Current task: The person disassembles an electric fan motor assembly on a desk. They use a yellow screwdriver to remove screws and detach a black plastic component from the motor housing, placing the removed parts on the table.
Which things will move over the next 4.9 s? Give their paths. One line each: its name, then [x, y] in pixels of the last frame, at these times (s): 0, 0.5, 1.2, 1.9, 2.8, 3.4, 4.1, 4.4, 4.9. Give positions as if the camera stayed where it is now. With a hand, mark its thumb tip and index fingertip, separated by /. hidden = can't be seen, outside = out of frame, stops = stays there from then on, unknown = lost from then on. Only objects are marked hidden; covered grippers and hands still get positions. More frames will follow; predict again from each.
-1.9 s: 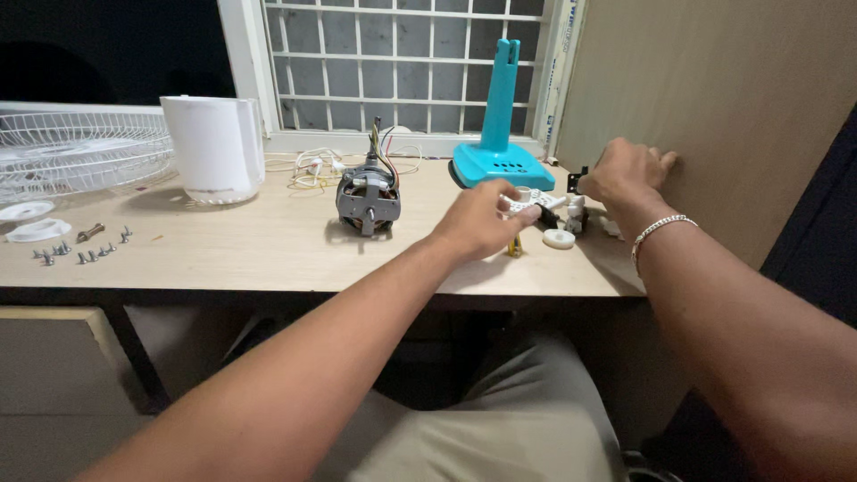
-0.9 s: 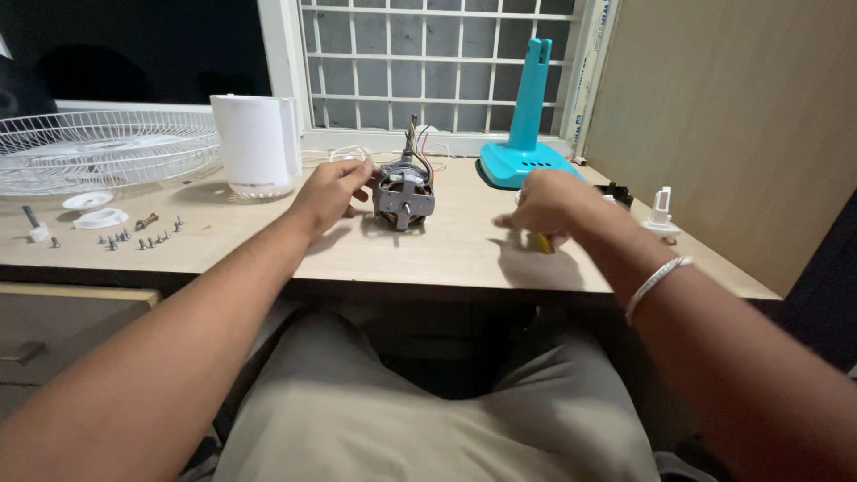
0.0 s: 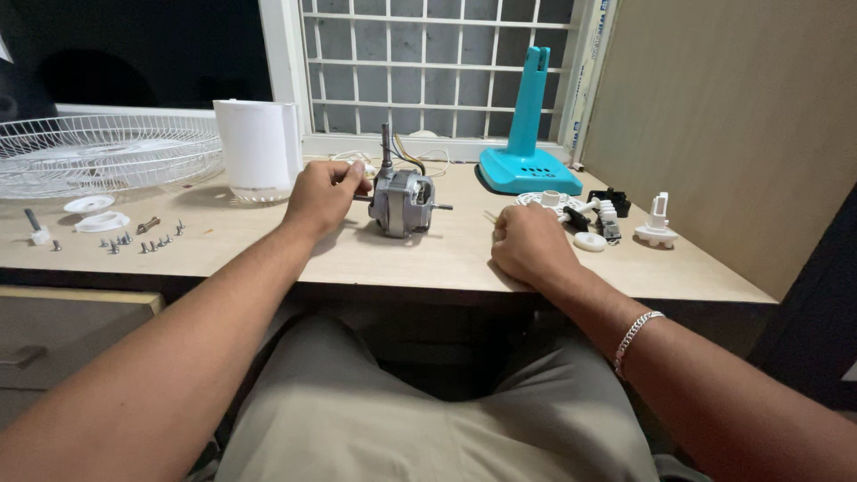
grey metal fan motor: [402, 204] [404, 203] [403, 205] [403, 205] [400, 203] [416, 191] [418, 203] [413, 204] [403, 208]
yellow screwdriver: [493, 217] [486, 200] [455, 219] [471, 194] [468, 197] [470, 224] [470, 228] [470, 227] [463, 231]
left hand: [363, 165]/[369, 188] [372, 157]/[374, 183] [399, 187]/[390, 176] [398, 172]/[395, 163] [399, 175]/[388, 193] [393, 162]/[408, 189] [406, 198]/[397, 189] [386, 172]/[384, 191] [364, 186]/[364, 191]
right hand: [499, 238]/[502, 237] [497, 198]/[483, 198] [440, 223]/[439, 223] [468, 196]/[460, 218] [464, 202]/[459, 224] [468, 180]/[449, 203] [467, 186]/[451, 210] [465, 187]/[449, 213] [460, 189]/[446, 212]

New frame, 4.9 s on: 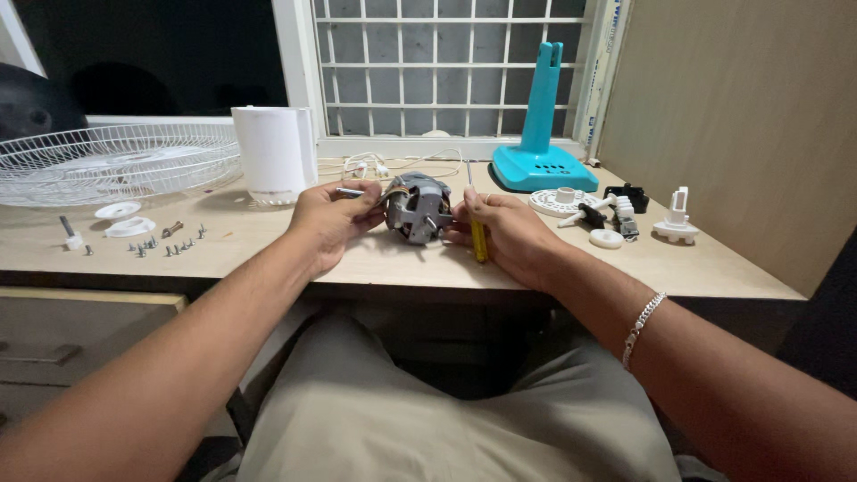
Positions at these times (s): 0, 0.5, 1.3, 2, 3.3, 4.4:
yellow screwdriver: [477, 230] [479, 229] [446, 203] [450, 198] [439, 185] [436, 186]
left hand: [378, 187]/[379, 192] [371, 173]/[368, 193] [428, 212]/[399, 172] [426, 213]/[403, 176] [427, 210]/[391, 192] [428, 210]/[394, 188]
right hand: [474, 189]/[460, 212] [475, 187]/[463, 212] [455, 197]/[449, 208] [455, 192]/[449, 208] [438, 177]/[446, 200] [437, 181]/[443, 205]

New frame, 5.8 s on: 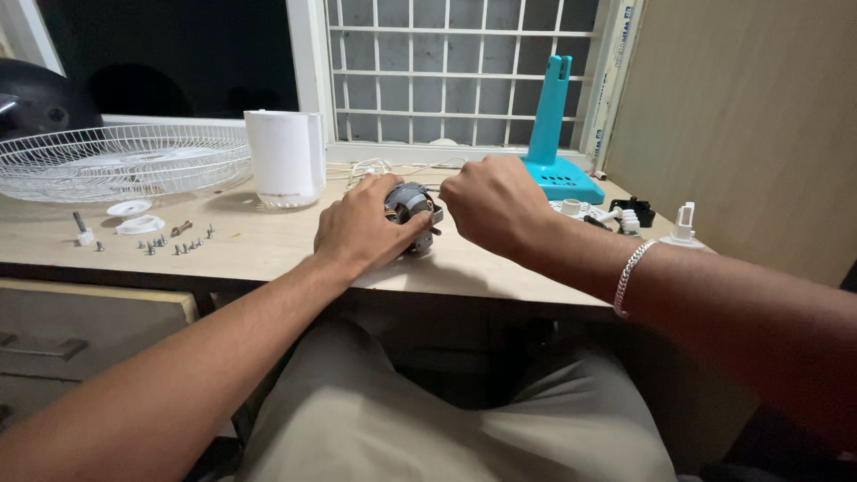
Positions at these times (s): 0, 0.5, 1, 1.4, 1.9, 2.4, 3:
grey metal fan motor: [411, 213] [415, 215] [409, 217] [409, 218] [420, 212] [434, 204] [442, 199]
yellow screwdriver: [435, 190] [473, 193] [482, 232] [499, 233] [491, 244] stops
left hand: [430, 221]/[400, 198] [437, 222]/[389, 179] [408, 236]/[369, 185] [387, 236]/[376, 225] [400, 229]/[391, 224] [409, 217]/[406, 215] [409, 213]/[412, 202]
right hand: [462, 200]/[468, 212] [453, 198]/[469, 200] [479, 223]/[490, 248] [483, 233]/[494, 235] [482, 253]/[483, 247] stops

